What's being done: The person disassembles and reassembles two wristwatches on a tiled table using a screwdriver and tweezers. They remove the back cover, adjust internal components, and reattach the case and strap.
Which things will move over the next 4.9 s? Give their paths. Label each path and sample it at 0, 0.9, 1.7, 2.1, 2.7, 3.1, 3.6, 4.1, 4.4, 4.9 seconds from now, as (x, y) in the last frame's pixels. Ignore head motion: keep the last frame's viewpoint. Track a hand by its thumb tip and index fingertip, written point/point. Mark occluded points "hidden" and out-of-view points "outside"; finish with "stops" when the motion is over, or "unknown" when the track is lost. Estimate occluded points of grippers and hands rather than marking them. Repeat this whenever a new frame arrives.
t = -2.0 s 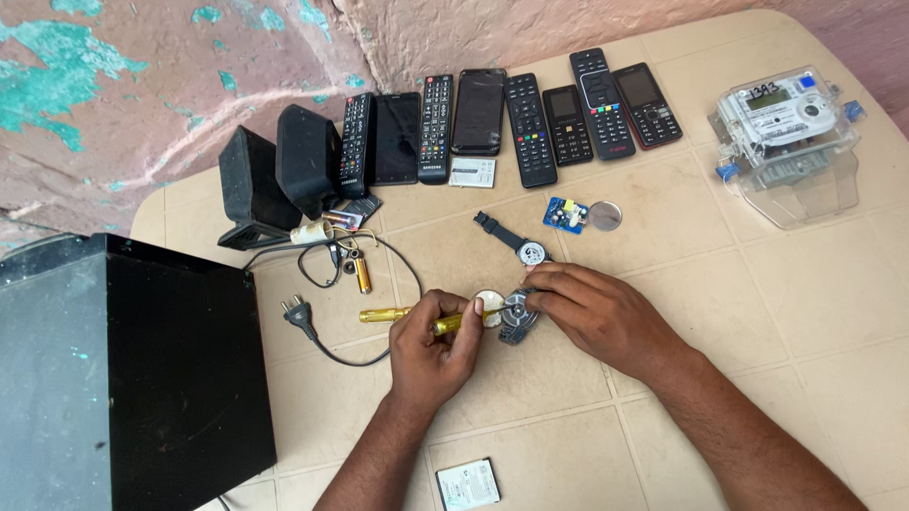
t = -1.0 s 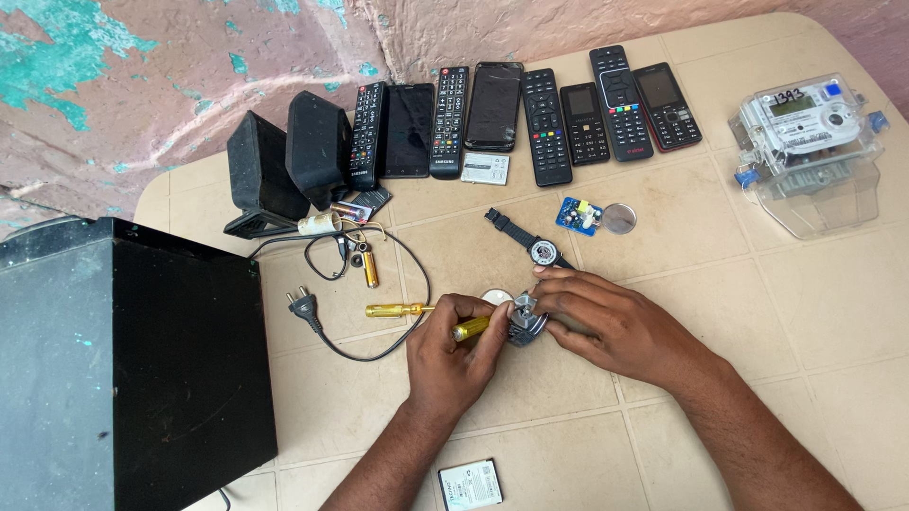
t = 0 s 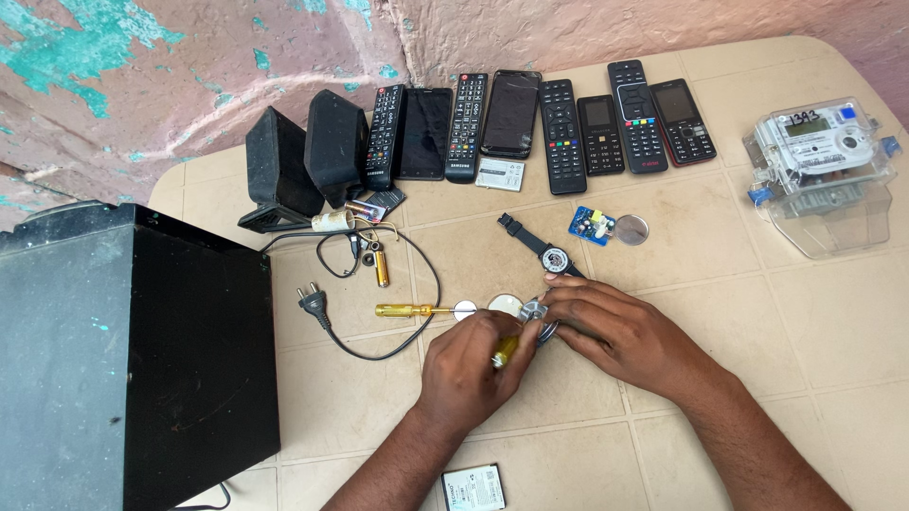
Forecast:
silver metal-band wristwatch: (535, 315) (533, 324) (554, 324) (553, 316) (549, 308) stops
yellow-handled screwdriver: (508, 348) (476, 320) (487, 324) (496, 321) (493, 319) (493, 327) (499, 337) (512, 347) (488, 323) (492, 332)
left hand: (537, 331)/(513, 332) (505, 312)/(487, 304) (515, 317)/(497, 305) (521, 329)/(509, 311) (518, 323)/(503, 312) (521, 323)/(507, 315) (526, 332)/(512, 324) (533, 340)/(520, 333) (517, 318)/(507, 315) (519, 322)/(507, 320)
right hand: (558, 343)/(550, 315) (559, 342)/(553, 326) (549, 362)/(551, 311) (552, 343)/(544, 307) (559, 323)/(559, 297) stops

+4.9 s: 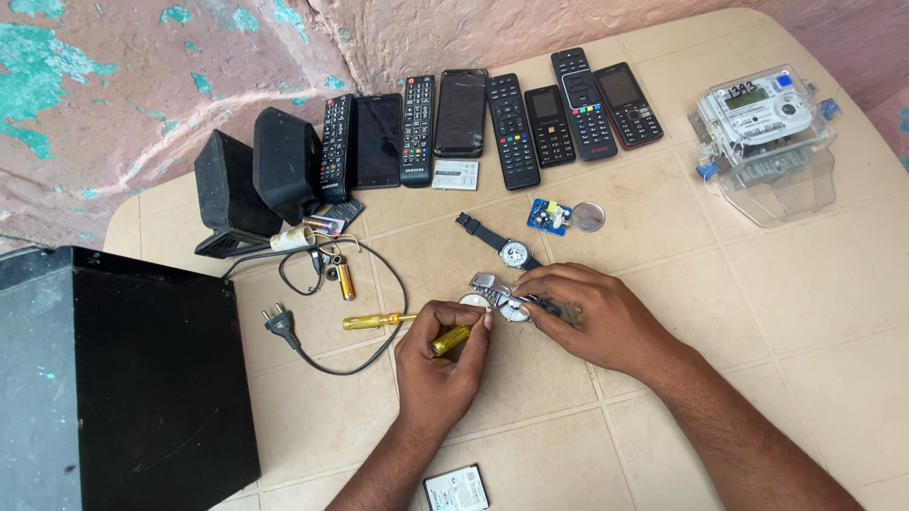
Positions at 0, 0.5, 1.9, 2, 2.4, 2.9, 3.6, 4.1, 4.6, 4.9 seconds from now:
yellow-handled screwdriver: (459, 335) (464, 341) (456, 330) (455, 331) (457, 333) (450, 321) (456, 327) (438, 320) (413, 311) (415, 310)
left hand: (485, 322)/(473, 321) (491, 329)/(478, 325) (483, 322)/(471, 321) (485, 322)/(473, 321) (486, 323)/(474, 321) (478, 312)/(469, 314) (483, 318)/(469, 316) (467, 309)/(458, 307) (439, 294)/(427, 297) (443, 294)/(431, 297)
right hand: (530, 317)/(521, 294) (529, 320)/(521, 300) (530, 319)/(522, 303) (528, 320)/(522, 301) (529, 320)/(523, 302) (531, 318)/(519, 304) (525, 312)/(522, 296) (527, 325)/(522, 304) (525, 340)/(520, 321) (525, 337)/(525, 319)

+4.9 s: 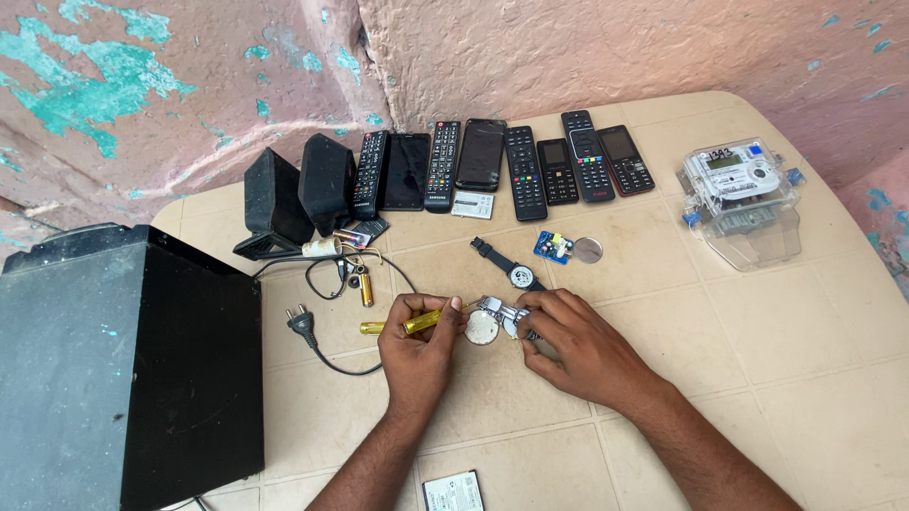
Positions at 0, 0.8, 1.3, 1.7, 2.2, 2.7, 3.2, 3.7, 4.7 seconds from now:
yellow-handled screwdriver: (429, 318) (469, 332) (473, 334) (477, 335) (483, 341) (490, 345) (497, 344) stops
left hand: (456, 306)/(445, 308) (494, 327)/(482, 323) (496, 333)/(487, 322) (499, 336)/(482, 329) (500, 339)/(482, 337) (502, 346)/(484, 347) stops
right hand: (527, 352)/(528, 335) (531, 343)/(536, 323) (532, 346)/(535, 322) (534, 339)/(539, 318) (535, 336)/(533, 304) (535, 334)/(534, 305) (539, 318)/(536, 288) (543, 310)/(536, 277) (536, 308)/(534, 270)

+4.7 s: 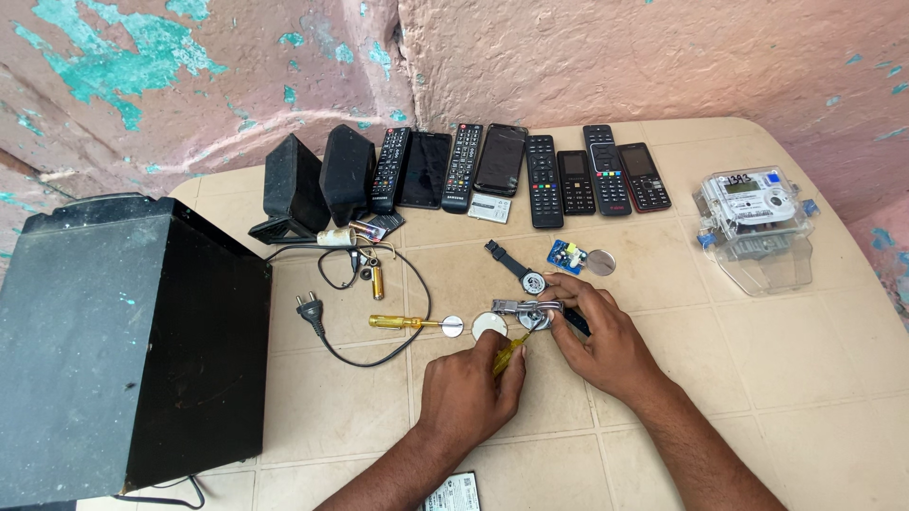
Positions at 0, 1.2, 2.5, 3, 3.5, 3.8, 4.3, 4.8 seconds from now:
yellow-handled screwdriver: (511, 348) (509, 347) (511, 346) (510, 346) (512, 346) (507, 346) (493, 344) (496, 345)
right hand: (552, 318)/(552, 279) (551, 319)/(548, 280) (548, 324)/(547, 290) (553, 322)/(551, 289) (564, 320)/(565, 293) (565, 317)/(564, 289) (566, 320)/(564, 299) (567, 324)/(566, 301)

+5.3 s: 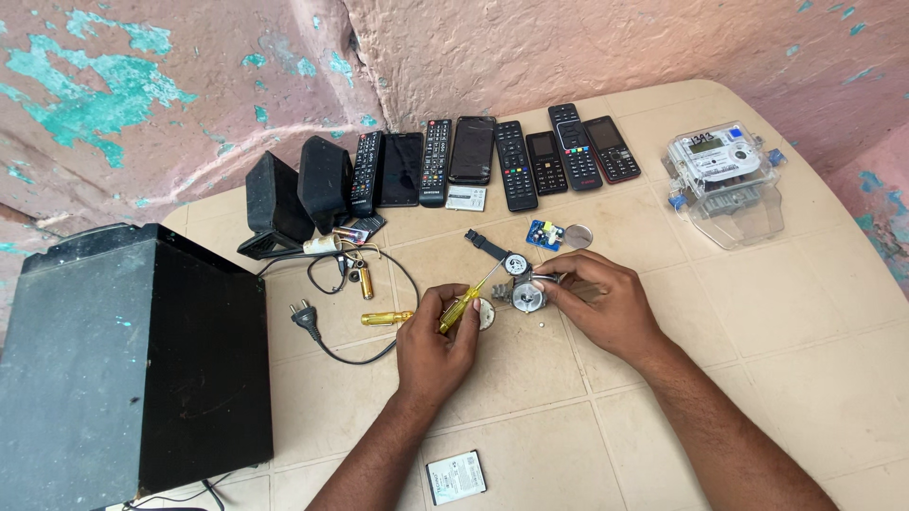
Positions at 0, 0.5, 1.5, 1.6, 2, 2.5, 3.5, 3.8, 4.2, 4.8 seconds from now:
silver metal-band wristwatch: (527, 294) (600, 268) stops
yellow-handled screwdriver: (466, 299) (445, 288) (438, 285) (440, 284) (442, 284) (437, 290) (438, 283) (428, 284) (422, 279) (422, 278)
yellow-handled screwdriver: (393, 317) (393, 317) (393, 317) (393, 317) (393, 317) (393, 317) (393, 317) (366, 343) (368, 335) (359, 317)
left hand: (474, 305)/(460, 295) (454, 292)/(442, 279) (448, 291)/(436, 281) (450, 289)/(437, 279) (450, 288)/(441, 280) (443, 288)/(441, 289) (442, 284)/(442, 280) (435, 289)/(427, 276) (422, 279)/(417, 269) (427, 279)/(419, 263)
right hand: (541, 288)/(540, 272) (618, 238)/(620, 218) (549, 331)/(545, 317) (543, 341)/(537, 328) (539, 340)/(530, 328) (534, 336)/(525, 310) (526, 315)/(521, 294) (538, 296)/(537, 277) (561, 276)/(565, 251) (567, 262)/(568, 239)

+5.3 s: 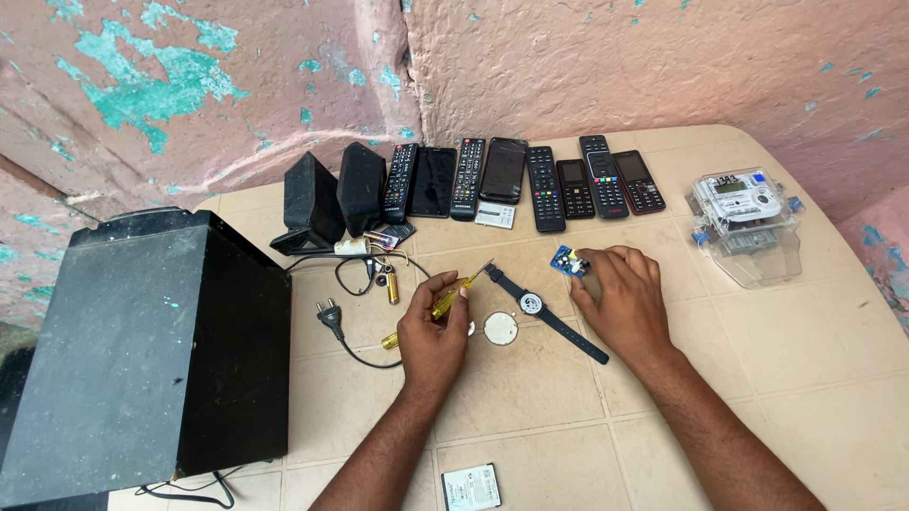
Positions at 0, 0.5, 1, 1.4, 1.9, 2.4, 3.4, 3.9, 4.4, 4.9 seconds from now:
yellow-handled screwdriver: (456, 292) (456, 296) (500, 328) (502, 330) (504, 334) (510, 328) (499, 334) (490, 331) (496, 331) (484, 330)
small blue circuit board: (570, 263) (561, 271) (546, 287) (543, 291) (542, 294) (537, 295) (536, 295) (527, 306) (519, 314) (514, 316)
left hand: (461, 296)/(453, 279) (466, 302)/(460, 283) (514, 330)/(515, 311) (517, 331)/(518, 313) (517, 334)/(520, 322) (514, 335)/(521, 328) (516, 335)/(519, 323) (511, 334)/(506, 318) (514, 335)/(506, 320) (515, 341)/(506, 333)
right hand: (573, 284)/(580, 256) (567, 289)/(570, 264) (553, 310)/(555, 278) (551, 315)/(551, 284) (549, 317)/(549, 293) (550, 322)/(546, 296) (550, 317)/(546, 290) (542, 330)/(546, 305) (531, 340)/(534, 314) (520, 349)/(530, 317)

